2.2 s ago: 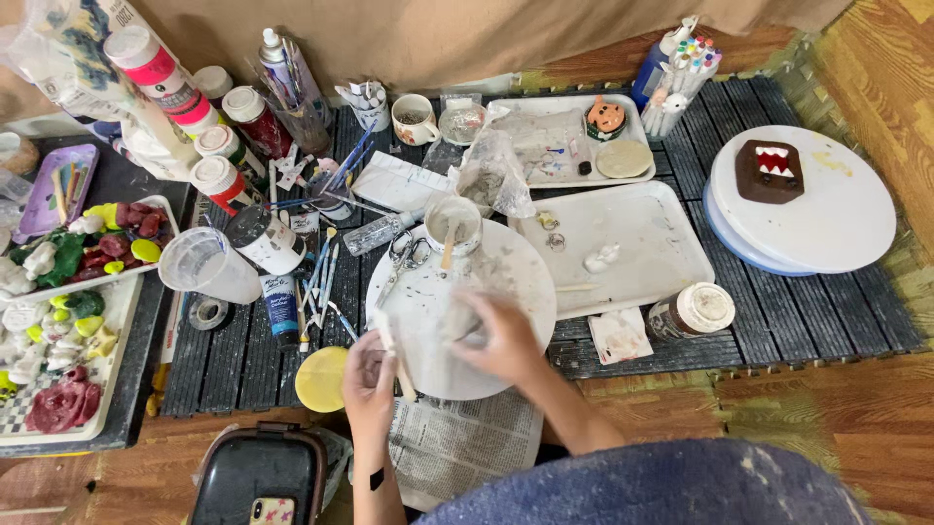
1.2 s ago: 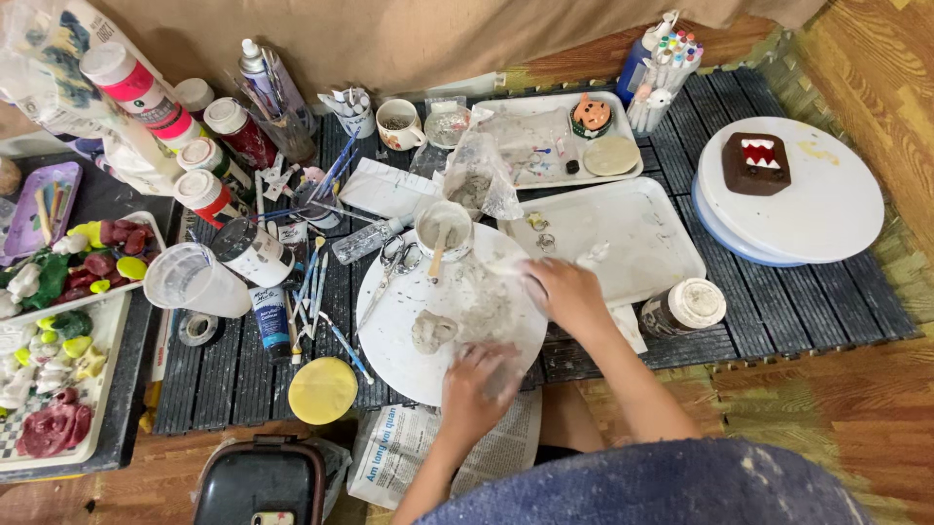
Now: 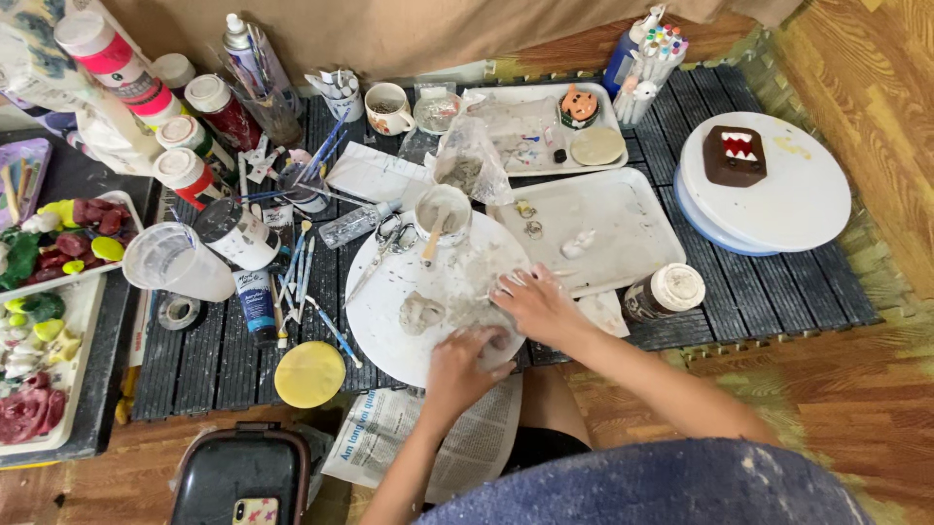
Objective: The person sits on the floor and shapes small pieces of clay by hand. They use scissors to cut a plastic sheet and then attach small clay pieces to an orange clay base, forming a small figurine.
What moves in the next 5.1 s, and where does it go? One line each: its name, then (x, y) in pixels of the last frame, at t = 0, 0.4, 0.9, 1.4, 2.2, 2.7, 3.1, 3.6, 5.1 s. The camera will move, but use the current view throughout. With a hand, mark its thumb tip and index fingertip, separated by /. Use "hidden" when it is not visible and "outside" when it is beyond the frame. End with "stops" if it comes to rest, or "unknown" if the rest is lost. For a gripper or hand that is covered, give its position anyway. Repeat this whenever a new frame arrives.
wooden sculpting tool: hidden hidden hidden hidden hidden hidden hidden (505, 303) (486, 268)
left hand: (510, 368)/(502, 338) (508, 372)/(502, 344) (509, 361)/(501, 336) (510, 362)/(503, 348) (503, 356)/(494, 360) (499, 354)/(487, 362) (495, 360)/(487, 365) (470, 366)/(451, 371) (438, 334)/(408, 300)
right hand: (519, 316)/(494, 293) (534, 264)/(521, 240) (520, 284)/(510, 266) (523, 328)/(506, 314) (512, 321)/(492, 306) (488, 265)/(468, 248) (496, 327)/(476, 313) (501, 305)/(497, 299) (500, 283)/(496, 269)

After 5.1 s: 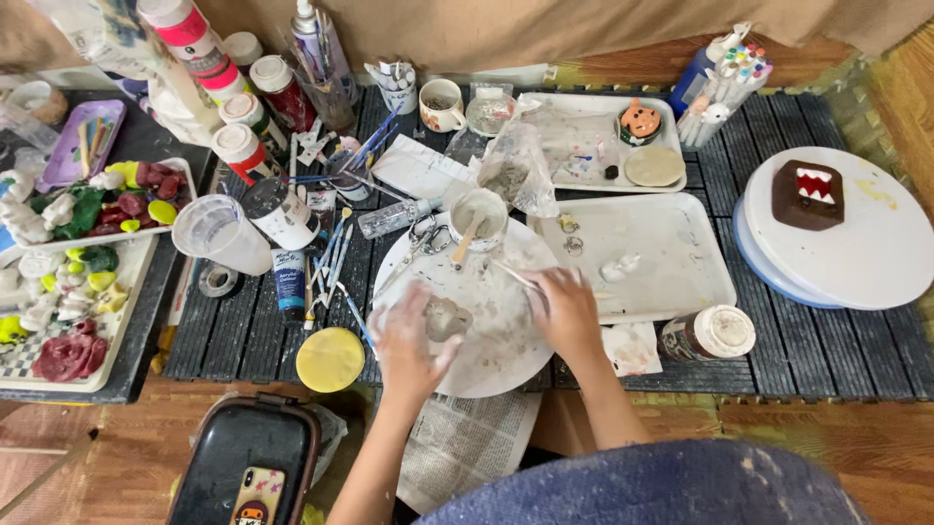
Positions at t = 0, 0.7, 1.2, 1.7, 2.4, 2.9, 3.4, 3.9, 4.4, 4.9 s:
gray clay lump: (444, 318) (461, 301) (448, 309) (442, 324) (434, 345) (452, 347) (472, 330) (476, 300) (445, 313) (445, 313)
small yellow star: (568, 223) (568, 223) (568, 223) (568, 223) (568, 223) (568, 223) (568, 223) (558, 249) (544, 284) (484, 313)
left hand: (460, 334)/(435, 296) (480, 296)/(464, 298) (439, 335)/(425, 302) (406, 327)/(391, 305) (437, 350)/(421, 320) (428, 353)/(436, 317) (455, 345)/(441, 309) (483, 308)/(466, 282) (531, 318)/(529, 283) (483, 330)/(479, 303)
right hand: (530, 290)/(527, 275) (531, 281)/(530, 266) (501, 316)/(498, 297) (409, 306)/(423, 284) (442, 359)/(432, 324) (438, 359)/(448, 338) (509, 300)/(507, 280) (566, 214)/(569, 205) (561, 284)/(553, 276) (493, 333)/(493, 306)

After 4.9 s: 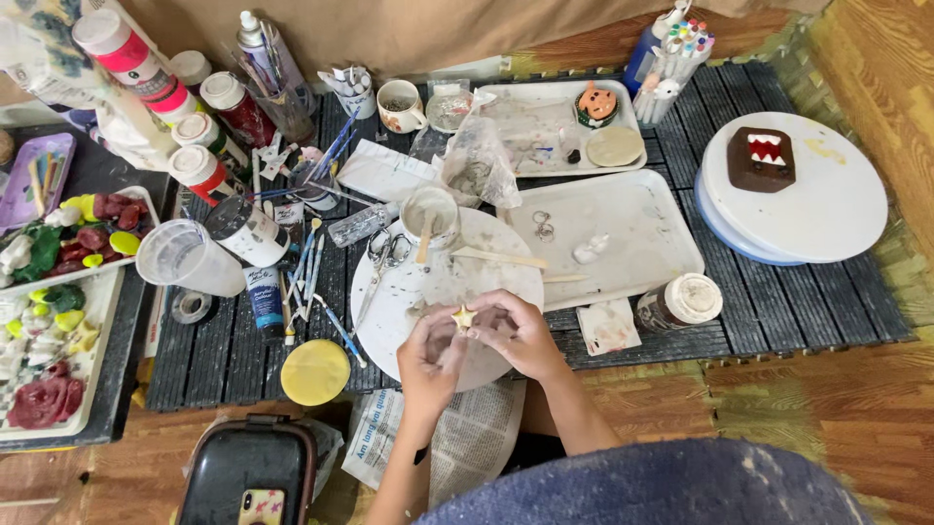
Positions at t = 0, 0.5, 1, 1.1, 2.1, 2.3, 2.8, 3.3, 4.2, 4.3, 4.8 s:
small yellow star: (463, 316) (473, 333) (478, 334) (479, 335) (469, 323) (466, 324) (466, 324) (454, 320) (443, 318) (444, 317) (458, 314)
left hand: (463, 334)/(455, 307) (471, 339)/(474, 336) (485, 338)/(486, 345) (489, 337)/(483, 343) (472, 331)/(470, 331) (464, 329)/(468, 326) (466, 328)/(461, 323) (446, 325)/(461, 327) (441, 326)/(453, 322) (442, 327)/(453, 321) (462, 330)/(459, 311)
right hand: (473, 335)/(471, 308) (479, 335)/(486, 325) (487, 325)/(489, 332) (491, 324)/(489, 330) (481, 316)/(478, 324) (481, 319)/(478, 322) (472, 317)/(474, 332) (490, 298)/(485, 320) (494, 312)/(488, 266) (492, 312)/(487, 267) (489, 314)/(481, 290)

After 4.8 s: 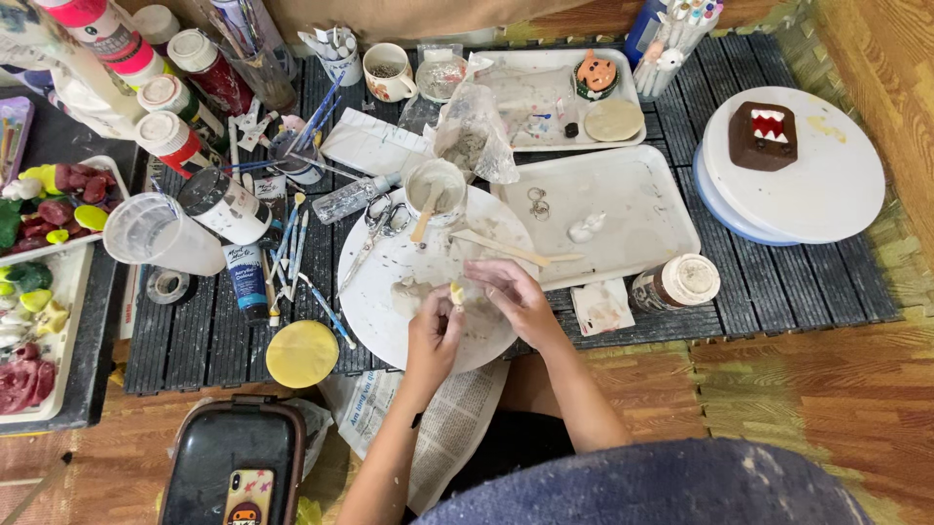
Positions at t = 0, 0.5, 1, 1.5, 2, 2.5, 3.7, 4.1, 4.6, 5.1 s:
small yellow star: (455, 293) (474, 303) (473, 297) (471, 297) (473, 300) (471, 298) (472, 302) (473, 303) (473, 307) (473, 299)
left hand: (459, 309)/(456, 290) (476, 313)/(469, 300) (475, 307)/(469, 295) (469, 309)/(470, 299) (470, 312)/(470, 300) (468, 310)/(469, 298) (470, 309)/(469, 303) (471, 307)/(471, 301) (466, 304)/(469, 309) (464, 301)/(472, 297)
right hand: (487, 293)/(479, 267) (481, 303)/(483, 300) (480, 292)/(482, 297) (488, 289)/(482, 287) (485, 298)/(487, 289) (484, 303)/(494, 296) (475, 299)/(481, 302) (480, 293)/(476, 308) (482, 294)/(483, 312) (481, 295)/(484, 306)

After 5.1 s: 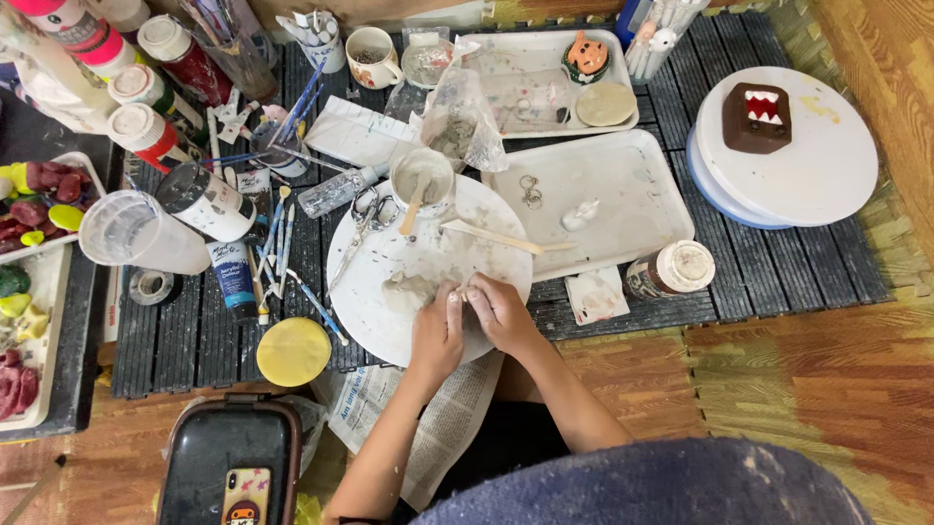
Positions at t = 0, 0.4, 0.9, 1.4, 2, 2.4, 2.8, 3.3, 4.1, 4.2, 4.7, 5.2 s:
small yellow star: (464, 293) (467, 300) hidden hidden (456, 318) (456, 318) (456, 318) (456, 318) (456, 318) (458, 316) (496, 262) (558, 261)
clear plastic cup: (527, 99) (527, 99) (527, 99) (532, 101) (600, 60) (485, 290) (296, 316) (327, 317) (367, 334) (364, 337) (425, 351) (487, 287)
left hand: (455, 296)/(463, 291) (464, 308)/(459, 309) (453, 322)/(437, 329) (458, 327)/(439, 324) (447, 343)/(429, 326) (452, 348)/(386, 308) (377, 334)/(328, 322) (388, 334)/(342, 308) (404, 332)/(359, 304) (405, 331)/(357, 305) (475, 350)/(427, 310) (500, 335)/(439, 298)
right hand: (472, 289)/(476, 300) (492, 280)/(490, 296) (523, 234)/(508, 255) (547, 85)/(558, 66) (616, 83)/(617, 77) (512, 313)/(512, 303) (481, 316)/(477, 300) (497, 298)/(499, 290) (457, 307)/(455, 286) (453, 329)/(453, 303) (499, 266)/(490, 258) (552, 269)/(546, 249)

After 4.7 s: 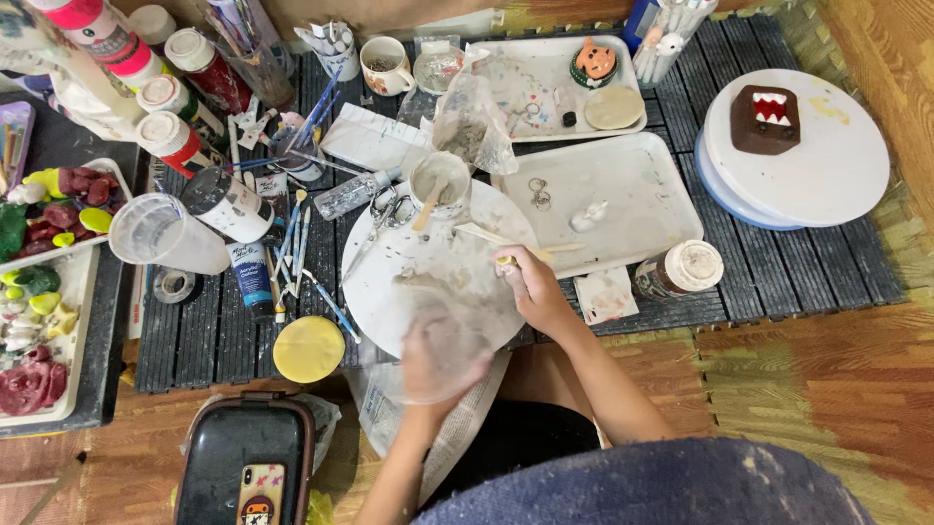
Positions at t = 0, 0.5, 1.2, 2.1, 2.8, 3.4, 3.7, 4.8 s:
small yellow star: (505, 262) (566, 259) hidden hidden hidden hidden (551, 305) (561, 307)
clear plastic cup: (435, 347) (495, 285) (492, 301) (521, 307) (547, 333) (507, 308) (487, 300) (482, 305)
left hand: (484, 349)/(437, 309) (509, 335)/(449, 297) (503, 304)/(487, 264) (529, 327)/(499, 265) (576, 376)/(560, 327) (527, 355)/(521, 307) (479, 336)/(468, 295) (484, 343)/(468, 298)
right hand: (508, 266)/(499, 258) (560, 267)/(554, 248) (510, 269)/(495, 256) (531, 296)/(506, 294) (604, 308)/(600, 308) (610, 297)/(598, 299) (512, 319)/(523, 289) (528, 300)/(541, 301)

